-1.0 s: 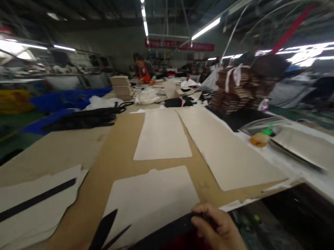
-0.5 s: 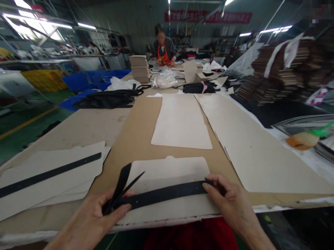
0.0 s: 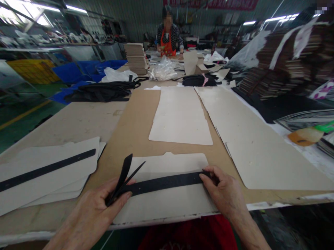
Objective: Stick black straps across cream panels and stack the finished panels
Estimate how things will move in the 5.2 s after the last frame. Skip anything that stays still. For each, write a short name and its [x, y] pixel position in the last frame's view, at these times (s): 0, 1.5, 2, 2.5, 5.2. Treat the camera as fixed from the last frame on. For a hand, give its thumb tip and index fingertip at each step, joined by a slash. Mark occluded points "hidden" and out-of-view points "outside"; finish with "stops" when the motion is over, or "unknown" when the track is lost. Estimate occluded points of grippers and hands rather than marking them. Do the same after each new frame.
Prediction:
bunch of black straps: [122, 181] [127, 213] [132, 177] [134, 173] outside
black strap: [164, 183] [175, 185] [169, 181] [171, 181] [15, 166]
cream panel: [164, 189] [164, 189] [164, 189] [164, 189] outside
left hand: [129, 191]/[133, 181] [126, 211]/[131, 205] [129, 186]/[133, 180] [130, 184]/[134, 179] outside

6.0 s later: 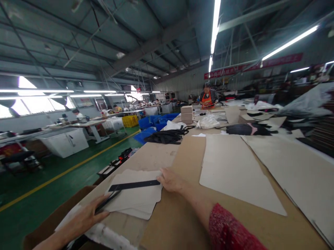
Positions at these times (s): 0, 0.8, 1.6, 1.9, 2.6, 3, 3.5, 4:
bunch of black straps: [107, 201] [166, 192] [183, 230] [215, 238] [220, 245] [197, 230] [178, 225] [175, 223]
black strap: hidden hidden hidden hidden hidden outside [221, 249] [219, 244]
cream panel: [236, 177] [229, 175] [228, 244] [224, 248] stops
left hand: [106, 210]/[110, 196] [166, 194]/[166, 197] [189, 249]/[187, 234] [217, 239]/outside [222, 230]/outside outside [186, 237]/[184, 236] [185, 235]/[184, 228]
right hand: [158, 177]/[160, 173] [246, 193]/[246, 181] outside [246, 241]/[235, 226] outside/[245, 227] outside outside outside

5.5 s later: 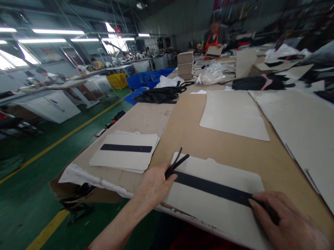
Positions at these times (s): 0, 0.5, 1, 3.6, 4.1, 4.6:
bunch of black straps: [175, 165] [176, 163] [178, 161] [207, 117] [204, 137] [196, 183]
black strap: [211, 187] [213, 187] [212, 187] [124, 148] stops
cream panel: [233, 120] [233, 120] [233, 120] [229, 118] [215, 156] [218, 188]
left hand: [175, 173]/[174, 170] [175, 172]/[173, 169] [174, 173]/[173, 167] [204, 126]/[202, 126] unknown
right hand: [251, 204]/[254, 199] [253, 206]/[255, 199] [252, 205]/[253, 199] [252, 130]/[254, 132] [253, 179]/[254, 174] [256, 207]/[240, 199]

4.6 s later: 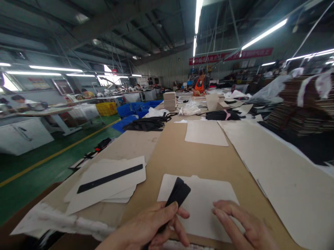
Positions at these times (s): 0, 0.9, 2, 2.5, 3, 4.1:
bunch of black straps: [175, 198] [157, 209] [165, 190] [165, 189] [167, 196] [167, 184]
black strap: hidden [198, 226] [197, 198] [196, 197] [199, 200] [199, 201]
left hand: [177, 200]/[187, 217] [163, 225]/[161, 231] [167, 193]/[165, 189] [168, 193]/[165, 189] [167, 200]/[167, 203] [165, 195]/[165, 192]
right hand: [217, 210]/[209, 208] [240, 220]/[240, 214] [233, 202]/[230, 200] [233, 202]/[229, 199] [232, 203]/[230, 202] [231, 206]/[231, 205]

